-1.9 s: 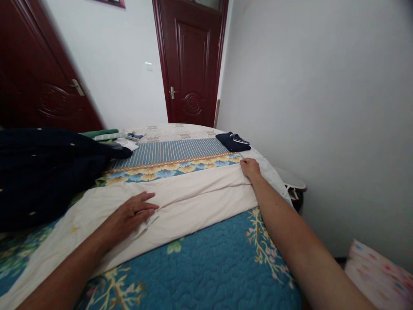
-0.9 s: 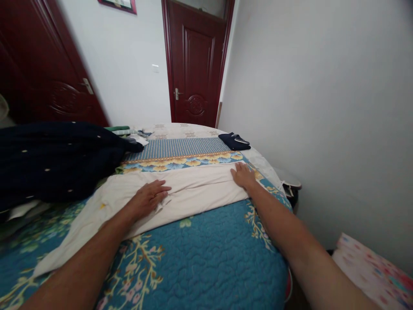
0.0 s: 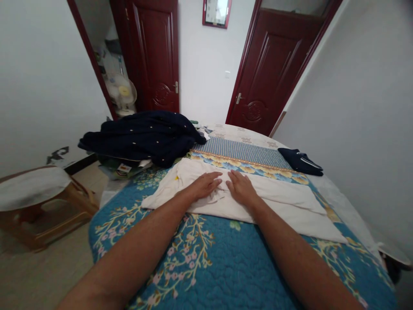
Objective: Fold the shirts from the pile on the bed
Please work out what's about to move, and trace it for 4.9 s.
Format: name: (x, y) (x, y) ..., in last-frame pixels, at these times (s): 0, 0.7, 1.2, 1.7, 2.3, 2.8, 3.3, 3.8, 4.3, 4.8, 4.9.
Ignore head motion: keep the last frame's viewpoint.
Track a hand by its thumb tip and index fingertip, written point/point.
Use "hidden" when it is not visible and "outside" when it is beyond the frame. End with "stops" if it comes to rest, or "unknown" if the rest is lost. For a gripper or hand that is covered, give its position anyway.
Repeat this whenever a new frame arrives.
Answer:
cream-white T-shirt: (225, 194) (225, 194) (227, 194) (228, 194) (228, 195) (230, 194) (231, 195) (232, 197) (237, 191) (246, 194) (246, 194)
left hand: (221, 181)/(224, 175) (206, 177)/(201, 165) (205, 176)/(197, 164) (210, 180)/(206, 170) (204, 200)/(205, 191) (210, 177)/(208, 180) (192, 188)/(193, 176) (186, 197)/(184, 189) (186, 178)/(196, 173) (193, 176)/(193, 158) (192, 177)/(192, 158)
right hand: (228, 182)/(227, 174) (242, 182)/(245, 175) (288, 188)/(292, 183) stops

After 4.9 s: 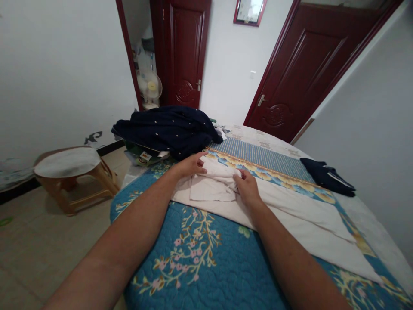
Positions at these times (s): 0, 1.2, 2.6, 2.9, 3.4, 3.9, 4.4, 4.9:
cream-white T-shirt: (259, 200) (258, 202) (255, 200) (253, 201) (248, 197) (249, 201) (249, 197) (235, 191)
left hand: (206, 173)/(208, 155) (202, 165)/(209, 159) unknown
right hand: (235, 174)/(235, 169) (237, 180)/(231, 173) (234, 178)/(233, 171) (240, 178)/(241, 171) (240, 178)/(241, 172) (242, 181)/(246, 175) (268, 191)/(274, 185) (329, 212)/(335, 210)

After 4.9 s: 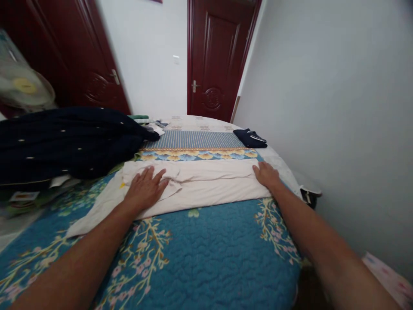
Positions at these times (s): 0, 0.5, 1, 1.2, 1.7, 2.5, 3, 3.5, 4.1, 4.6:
cream-white T-shirt: (184, 183) (190, 181) (190, 182) (190, 183) (187, 182) (182, 184) (175, 187) (174, 187) stops
left hand: (166, 182)/(164, 171) (166, 182)/(166, 169) (167, 181)/(168, 173) (167, 181)/(168, 173) (167, 181)/(168, 173) (166, 181)/(168, 174) (166, 182)/(168, 175) (166, 182)/(168, 175) (187, 188)/(193, 174) (207, 204)/(211, 199)
right hand: (254, 166)/(258, 163) (273, 169)/(268, 168) (262, 170)/(266, 173) (263, 170)/(267, 172) (261, 166)/(262, 168) (250, 160)/(247, 157) (217, 171)/(215, 171) (201, 178)/(198, 176) (225, 167)/(219, 166) (217, 179)/(219, 168)

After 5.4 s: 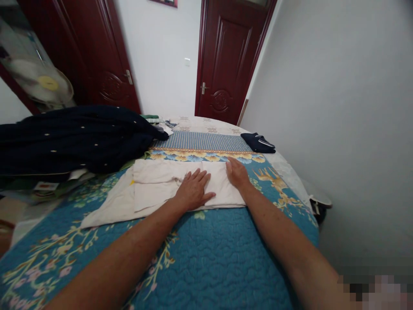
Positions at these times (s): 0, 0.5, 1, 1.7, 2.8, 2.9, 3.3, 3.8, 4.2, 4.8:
cream-white T-shirt: (174, 186) (172, 186) (176, 185) (179, 186) (212, 182) (213, 182) (205, 182) (191, 185) (190, 187) (201, 183)
left hand: (213, 195)/(212, 177) (217, 205)/(209, 178) (211, 215)/(212, 188) (119, 172)/(117, 174) (155, 176)/(154, 177) (154, 177)/(154, 177) (153, 177)/(153, 177) (152, 177)/(153, 178) (167, 166)/(169, 167) (204, 166)/(203, 164)
right hand: (228, 163)/(228, 157) (228, 186)/(227, 176) (244, 182)/(241, 178) (234, 175)/(234, 180) (265, 167)/(266, 169) (265, 164)/(265, 165) (241, 156)/(244, 155) (199, 184)/(204, 179) (208, 199)/(207, 197) (216, 201)/(216, 204)

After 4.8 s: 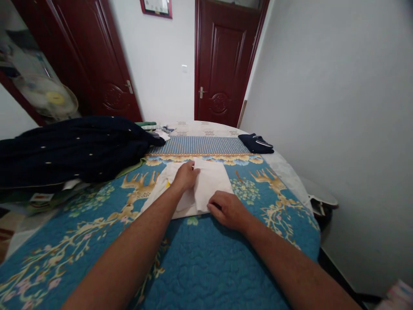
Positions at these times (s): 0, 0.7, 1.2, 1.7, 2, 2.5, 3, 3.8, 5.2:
cream-white T-shirt: (195, 188) (190, 187) (189, 188) (190, 187) (192, 187) (189, 189) (191, 188) (193, 190) (204, 186)
left hand: (198, 171)/(198, 168) (204, 196)/(199, 180) (207, 199)/(199, 179) (208, 199)/(198, 179) (207, 199)/(198, 179) (205, 182)/(200, 170) (209, 178)/(199, 166) (184, 195)/(180, 197) (155, 181)/(155, 187)
right hand: (209, 207)/(210, 209) (216, 196)/(219, 182) (211, 180)/(214, 170) (213, 167)/(218, 162) (213, 179)/(215, 169) (215, 209)/(216, 190) (216, 207)/(216, 190) (232, 186)/(231, 180) (224, 165)/(227, 166)

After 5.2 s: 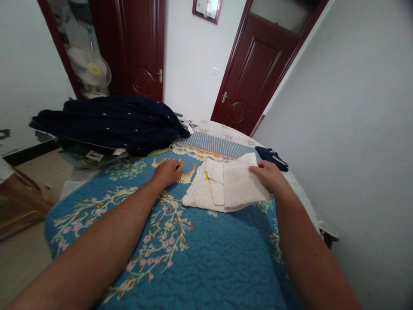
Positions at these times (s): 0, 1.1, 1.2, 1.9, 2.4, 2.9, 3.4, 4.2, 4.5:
cream-white T-shirt: (226, 183) (206, 181) (206, 181) (208, 182) (206, 181) (209, 171) (207, 182) (213, 178) (216, 188)
left hand: (182, 167)/(180, 173) (201, 182)/(200, 171) (201, 182)/(200, 171) (208, 194)/(205, 175) (215, 205)/(222, 195) (205, 180)/(211, 171) (192, 170)/(188, 162) (197, 178)/(192, 163) (196, 182)/(197, 173)
right hand: (250, 169)/(252, 171) (202, 199)/(205, 182) (204, 197)/(206, 181) (218, 168)/(218, 164) (226, 172)/(219, 164) (223, 171)/(219, 166) (227, 169)/(227, 170) (234, 169)/(237, 158) (242, 173)/(240, 171)

